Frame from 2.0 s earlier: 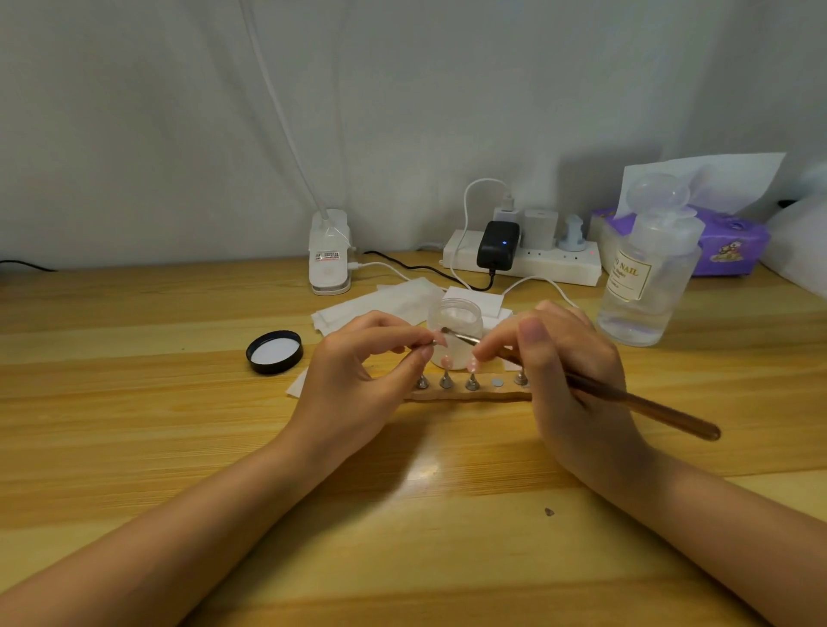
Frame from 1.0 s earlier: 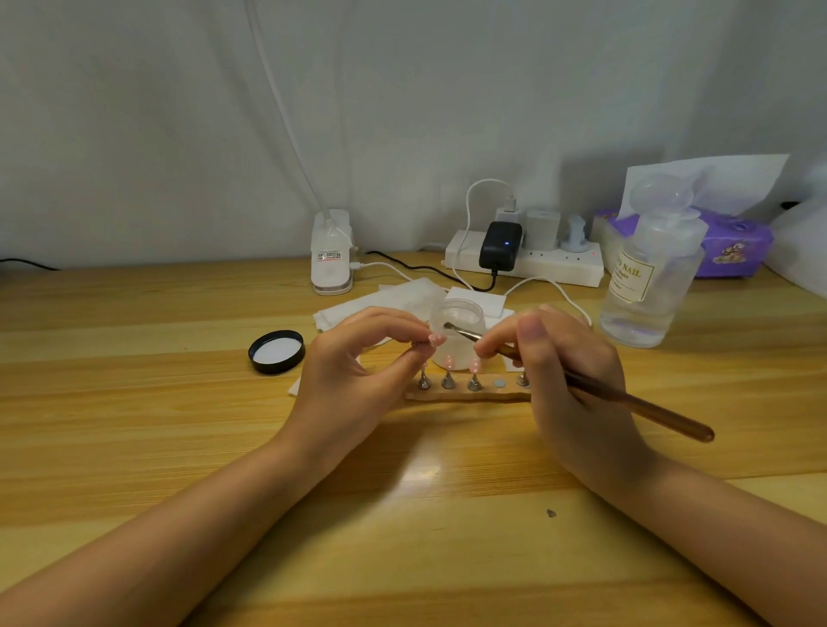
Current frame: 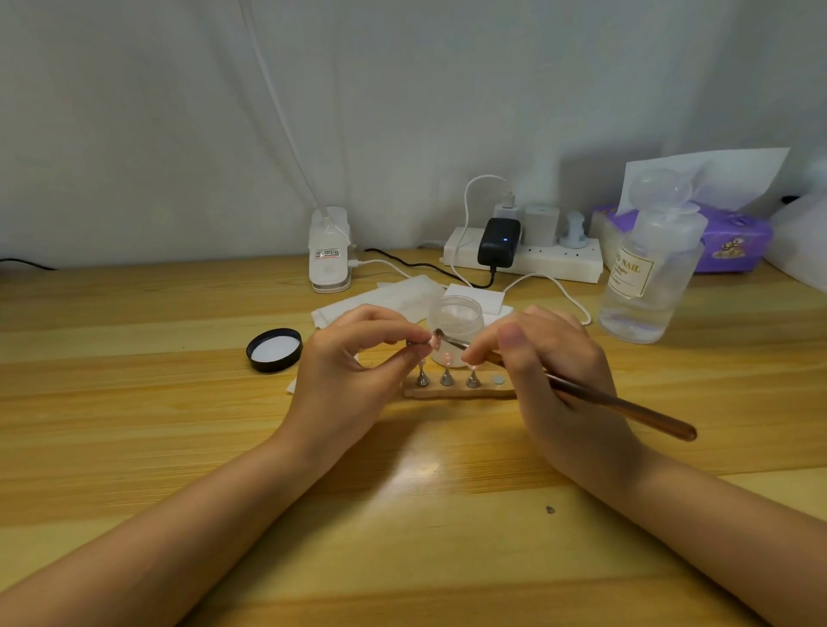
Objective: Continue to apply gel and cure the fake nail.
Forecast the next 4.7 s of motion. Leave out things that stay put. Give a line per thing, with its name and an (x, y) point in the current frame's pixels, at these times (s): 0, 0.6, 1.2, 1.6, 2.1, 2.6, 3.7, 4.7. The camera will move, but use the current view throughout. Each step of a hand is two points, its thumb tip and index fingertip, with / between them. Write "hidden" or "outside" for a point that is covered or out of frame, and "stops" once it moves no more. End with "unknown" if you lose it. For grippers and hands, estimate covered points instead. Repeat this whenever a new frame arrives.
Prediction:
brown-handled nail brush: (566, 384) (572, 402) (578, 387) (582, 390) (576, 382) (574, 375) (573, 394) (581, 388)
right hand: (513, 317)/(468, 355) (513, 326)/(465, 374) (518, 315)/(474, 358) (521, 314)/(472, 361) (521, 312)/(476, 352) (523, 310)/(475, 349) (506, 319)/(463, 373) (515, 321)/(470, 372)

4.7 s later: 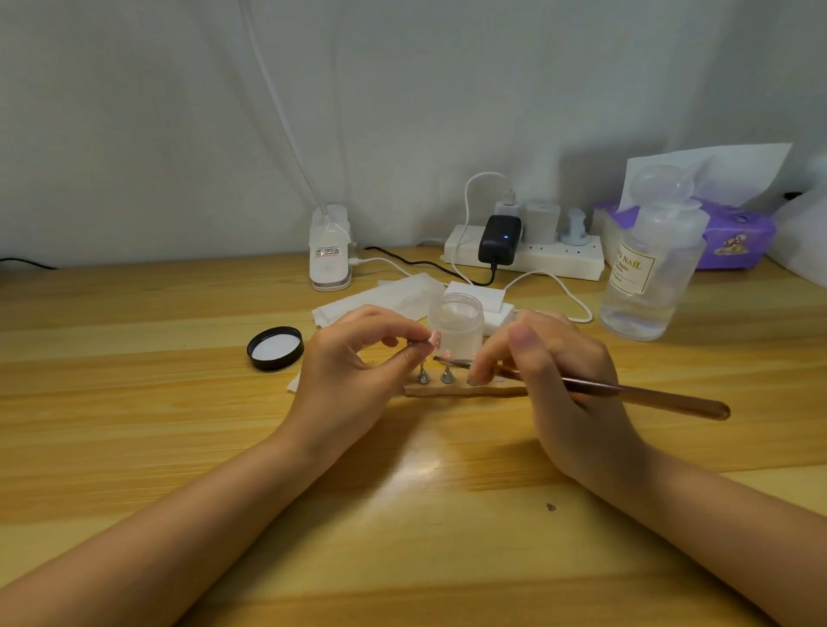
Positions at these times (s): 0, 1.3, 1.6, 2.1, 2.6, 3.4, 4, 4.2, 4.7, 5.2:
brown-handled nail brush: (581, 385) (575, 383) (564, 384) (565, 391) (597, 358) (578, 373) (560, 382) (590, 380) (571, 378) (560, 383)
right hand: (515, 318)/(470, 369) (516, 319)/(470, 372) (505, 318)/(464, 360) (497, 325)/(462, 369) (545, 301)/(490, 340) (522, 309)/(472, 347) (498, 312)/(460, 353) (528, 309)/(478, 356) (514, 311)/(468, 347) (503, 312)/(463, 348)

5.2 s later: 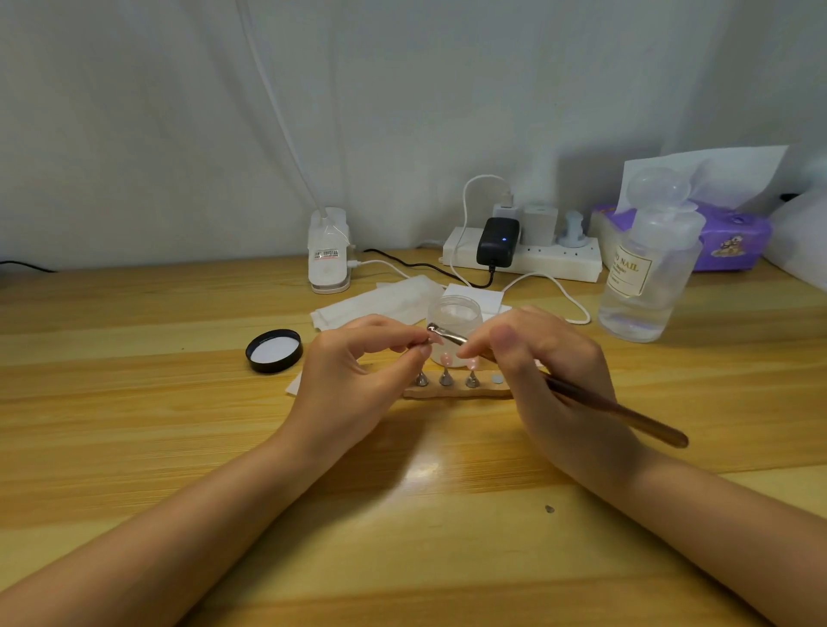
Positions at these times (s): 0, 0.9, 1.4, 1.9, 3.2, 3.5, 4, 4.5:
brown-handled nail brush: (558, 385) (557, 379) (574, 376) (575, 376) (564, 395) (577, 370) stops
right hand: (501, 314)/(462, 351) (505, 316)/(461, 352) (518, 311)/(467, 360) (520, 310)/(469, 358) (505, 317)/(458, 363) (529, 304)/(478, 349) (533, 302)/(479, 345) (528, 307)/(477, 347)

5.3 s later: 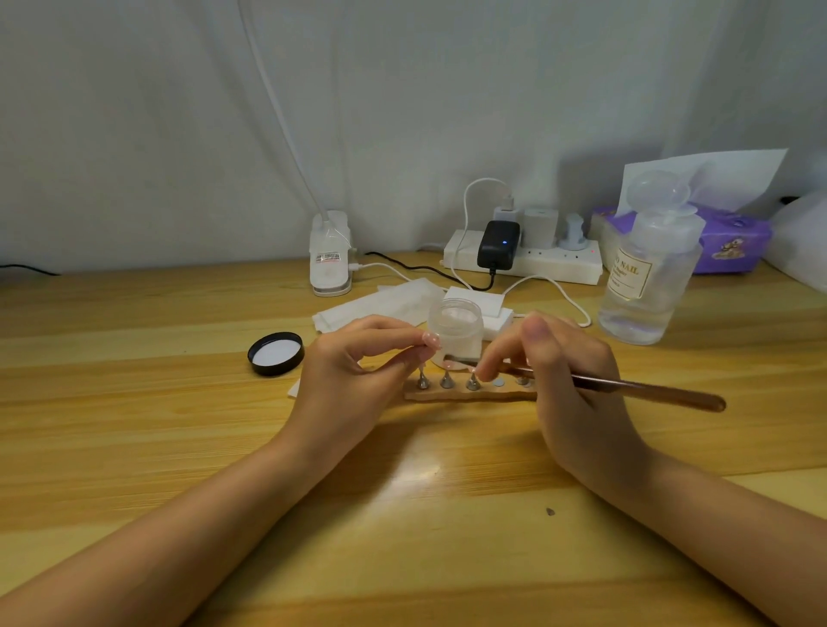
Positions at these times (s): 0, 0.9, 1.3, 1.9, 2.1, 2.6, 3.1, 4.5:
brown-handled nail brush: (585, 381) (571, 384) (551, 383) (584, 383) (558, 377) (547, 379) (552, 381) (547, 370)
right hand: (533, 314)/(478, 366) (506, 322)/(462, 358) (499, 317)/(454, 344) (524, 319)/(477, 367) (501, 315)/(464, 346) (493, 320)/(457, 341) (497, 320)/(458, 350) (472, 322)/(458, 324)

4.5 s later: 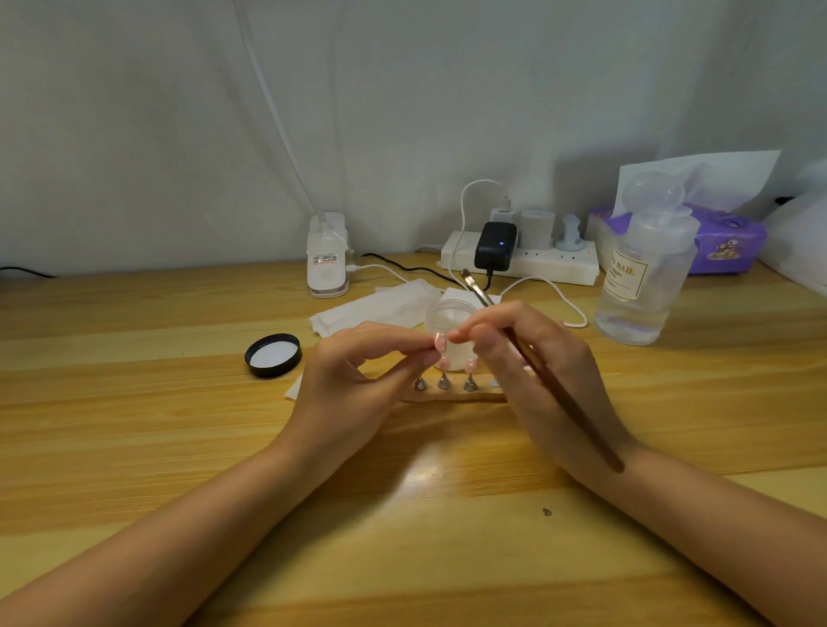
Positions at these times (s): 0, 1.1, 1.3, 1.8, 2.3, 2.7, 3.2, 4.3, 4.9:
brown-handled nail brush: (543, 371) (577, 339) (574, 352) (568, 355) (580, 345) (596, 322) (539, 369) (481, 266) (554, 257)
small pink fake nail on metal stand: (439, 344) (497, 330) (499, 361) (494, 372) (482, 367) stops
pink dotted fake nail on metal stand: hidden (519, 366) (519, 366) (519, 366) (507, 361) (510, 327) (449, 362) (418, 336) (425, 335)
left hand: (437, 356)/(445, 320) (457, 389)/(451, 333) (458, 397)/(443, 335) (447, 393)/(436, 348) (441, 387)/(430, 348) (457, 377)/(436, 339) (458, 383)/(447, 359) (429, 348)/(438, 316) (427, 352)/(438, 317)
right hand: (468, 323)/(454, 326) (483, 332)/(499, 309) (489, 359)/(495, 338) (485, 376)/(494, 342) (503, 356)/(505, 336) (506, 317)/(524, 291) (437, 369)/(458, 329) (417, 268)/(463, 293) (514, 210)/(516, 261)

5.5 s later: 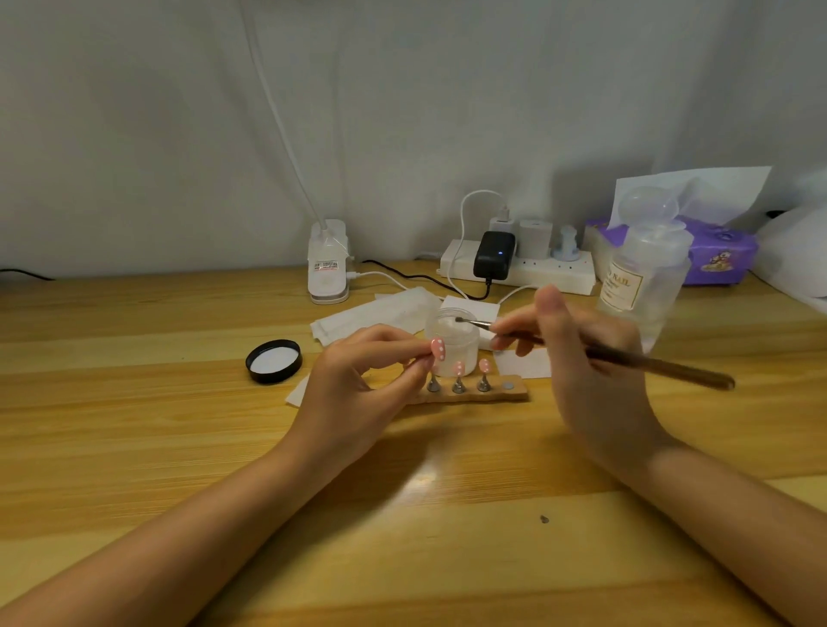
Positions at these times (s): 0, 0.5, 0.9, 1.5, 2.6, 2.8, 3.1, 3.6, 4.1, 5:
brown-handled nail brush: (594, 352) (604, 376) (576, 377) (578, 381) (562, 385) (590, 388) (587, 395) (555, 394) (591, 386) (575, 374)
right hand: (538, 279)/(490, 321) (539, 306)/(487, 360) (522, 311)/(472, 346) (528, 318)/(472, 351) (522, 324)/(464, 353) (537, 319)/(477, 358) (534, 324)/(480, 373) (500, 325)/(454, 353) (534, 317)/(481, 366) (531, 316)/(480, 344)

